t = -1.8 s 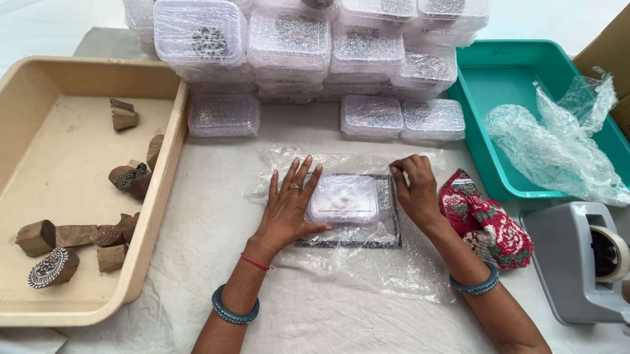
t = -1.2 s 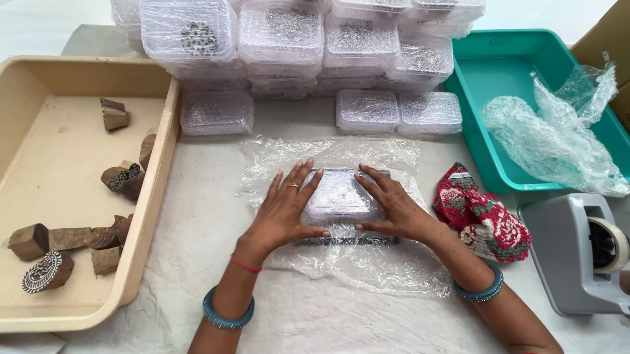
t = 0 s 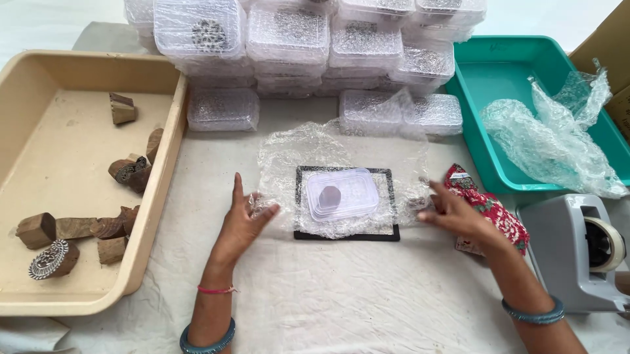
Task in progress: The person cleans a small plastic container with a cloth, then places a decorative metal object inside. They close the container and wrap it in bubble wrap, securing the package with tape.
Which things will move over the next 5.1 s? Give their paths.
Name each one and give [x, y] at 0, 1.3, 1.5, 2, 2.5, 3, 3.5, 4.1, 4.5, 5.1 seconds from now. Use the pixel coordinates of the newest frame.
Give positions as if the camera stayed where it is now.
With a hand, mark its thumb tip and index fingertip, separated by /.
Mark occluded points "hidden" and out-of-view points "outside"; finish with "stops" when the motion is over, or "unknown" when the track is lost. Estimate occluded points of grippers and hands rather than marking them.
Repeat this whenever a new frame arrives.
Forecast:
clear bubble wrap sheet: [343, 175] [345, 187] [350, 186] [348, 176] [346, 178] [341, 174] [343, 177] [351, 180] [349, 189] [344, 188]
left hand: [273, 203]/[237, 174] [319, 268]/[324, 221] [297, 238]/[312, 213] [289, 186]/[286, 192] [227, 169]/[226, 168] [336, 213]/[334, 192] [358, 233]/[353, 192] [331, 211]/[330, 205] [332, 232]/[329, 231] [335, 235]/[332, 232]
right hand: [422, 212]/[427, 179] [382, 245]/[374, 231] [388, 229]/[381, 218] [373, 182]/[369, 174] [370, 177]/[369, 175] [388, 164]/[387, 154] [359, 172]/[356, 161] [357, 180]/[354, 177] [350, 237]/[334, 180] [353, 227]/[338, 174]

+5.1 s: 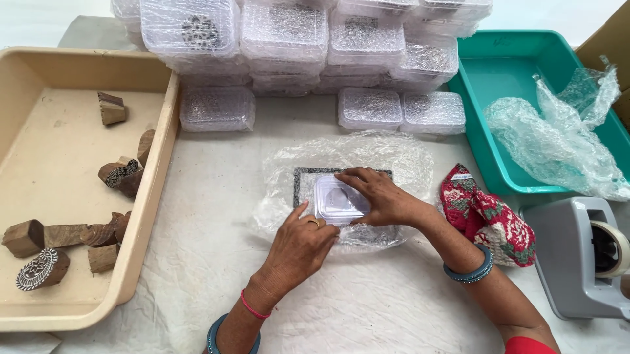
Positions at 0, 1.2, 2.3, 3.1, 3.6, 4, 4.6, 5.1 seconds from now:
left hand: [334, 240]/[332, 237] [324, 180]/[327, 169] [341, 215]/[337, 178] [306, 214]/[296, 194] [236, 185]/[234, 175] [362, 231]/[366, 201] [366, 240]/[365, 203] [367, 240]/[365, 204]
right hand: [353, 230]/[337, 176] [404, 161]/[408, 143] [373, 198]/[377, 193] [376, 193]/[375, 188] [376, 190]/[369, 177] [378, 192]/[376, 180] [407, 156]/[412, 147] [336, 158]/[343, 147]

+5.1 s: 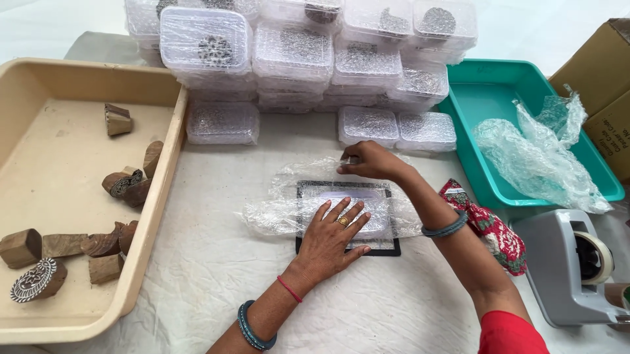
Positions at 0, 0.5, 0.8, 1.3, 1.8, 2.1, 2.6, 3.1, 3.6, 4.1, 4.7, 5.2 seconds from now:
clear bubble wrap sheet: [340, 200] [345, 210] stops
left hand: [370, 250]/[367, 215] [356, 236]/[360, 218] [358, 237]/[355, 212] [353, 238]/[336, 211] [351, 239]/[337, 215] [351, 240]/[347, 212] [349, 238]/[345, 215] [351, 238]/[345, 192] [353, 238]/[341, 190] [351, 237]/[344, 190] [350, 237]/[341, 207] [349, 234]/[341, 210]
right hand: [338, 170]/[344, 160] [349, 206]/[350, 202] [350, 207]/[348, 205] [349, 220]/[346, 212] [400, 215]/[394, 203] [413, 221]/[412, 214] [389, 215]/[388, 204] [362, 211]/[362, 205] [352, 213]/[352, 195] [354, 205]/[357, 199] [362, 225]/[353, 212] [369, 216]/[362, 196]

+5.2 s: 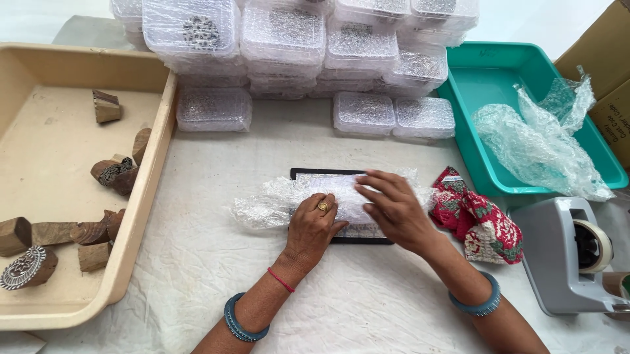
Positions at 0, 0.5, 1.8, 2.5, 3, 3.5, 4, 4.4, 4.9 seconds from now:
left hand: [344, 225]/[335, 201] [284, 193]/[280, 169] [328, 222]/[329, 207] [335, 227]/[339, 208] stops
right hand: [363, 207]/[356, 187] [327, 227]/[322, 194] [371, 233]/[360, 206] [390, 227]/[396, 194] [364, 195]/[368, 163] [388, 225]/[391, 192] [395, 194]/[389, 169] [393, 203]/[382, 191] [517, 250]/[521, 246]

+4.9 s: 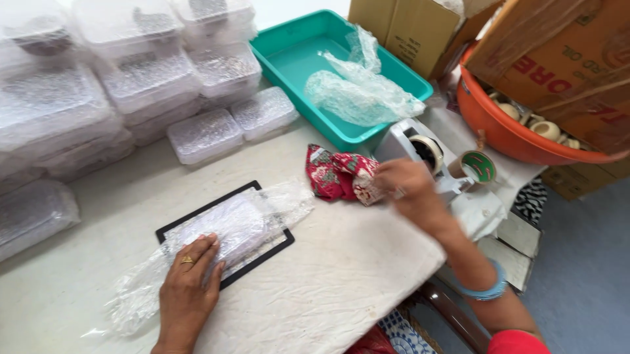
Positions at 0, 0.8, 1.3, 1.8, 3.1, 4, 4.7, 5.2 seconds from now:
small clear plastic container with carved block inside: [224, 232] [220, 226] [221, 228] [221, 225] [203, 237] [209, 233] [208, 237] [202, 236]
clear bubble wrap sheet: [212, 243] [210, 240] [211, 241] [211, 237] [198, 243] [201, 240] stops
strip of clear tape: hidden [457, 166] [467, 181] [469, 187] [201, 227] [212, 226] hidden hidden
left hand: [222, 264]/[218, 242] [218, 265]/[214, 246] [218, 264]/[214, 244] [219, 262]/[214, 244] [207, 264]/[199, 247] [209, 262]/[200, 245] [86, 286]/[64, 279] [142, 287]/[101, 286]
right hand: [376, 186]/[376, 182] [461, 176]/[457, 177] [481, 187]/[478, 192] [473, 195]/[468, 195] [202, 225]/[216, 222] [215, 232]/[236, 207] [170, 247]/[157, 223] [160, 267]/[160, 253]

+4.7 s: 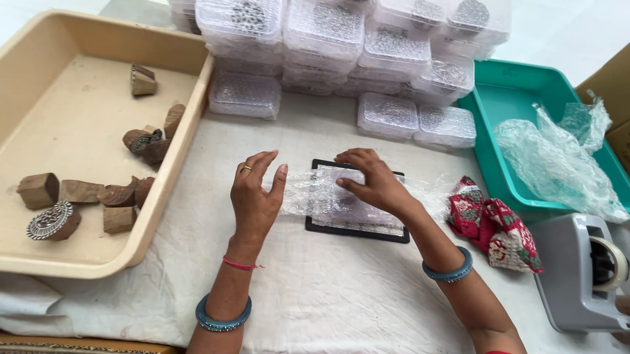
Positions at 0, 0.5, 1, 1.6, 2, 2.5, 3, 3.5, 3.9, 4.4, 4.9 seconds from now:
clear bubble wrap sheet: [358, 197] [357, 195] [362, 195] [369, 195] [371, 194] [377, 195] [377, 196] [385, 197] [381, 198] stops
left hand: [286, 168]/[276, 155] [297, 196]/[275, 176] [283, 179]/[283, 166] [261, 158]/[281, 154] [270, 190]/[276, 181] [319, 184]/[322, 178] [319, 183]/[319, 171] [356, 204]/[356, 163] [377, 212]/[362, 170] [380, 218]/[370, 174] [377, 219]/[369, 174]
right hand: [337, 184]/[339, 162] [321, 192]/[324, 183] [320, 205]/[321, 186] [322, 204]/[323, 195] [322, 200]/[325, 188] [328, 204]/[327, 188] [354, 213]/[350, 184] [382, 204]/[382, 191] [382, 189]/[392, 176] [400, 188]/[403, 184] [400, 188]/[404, 194]

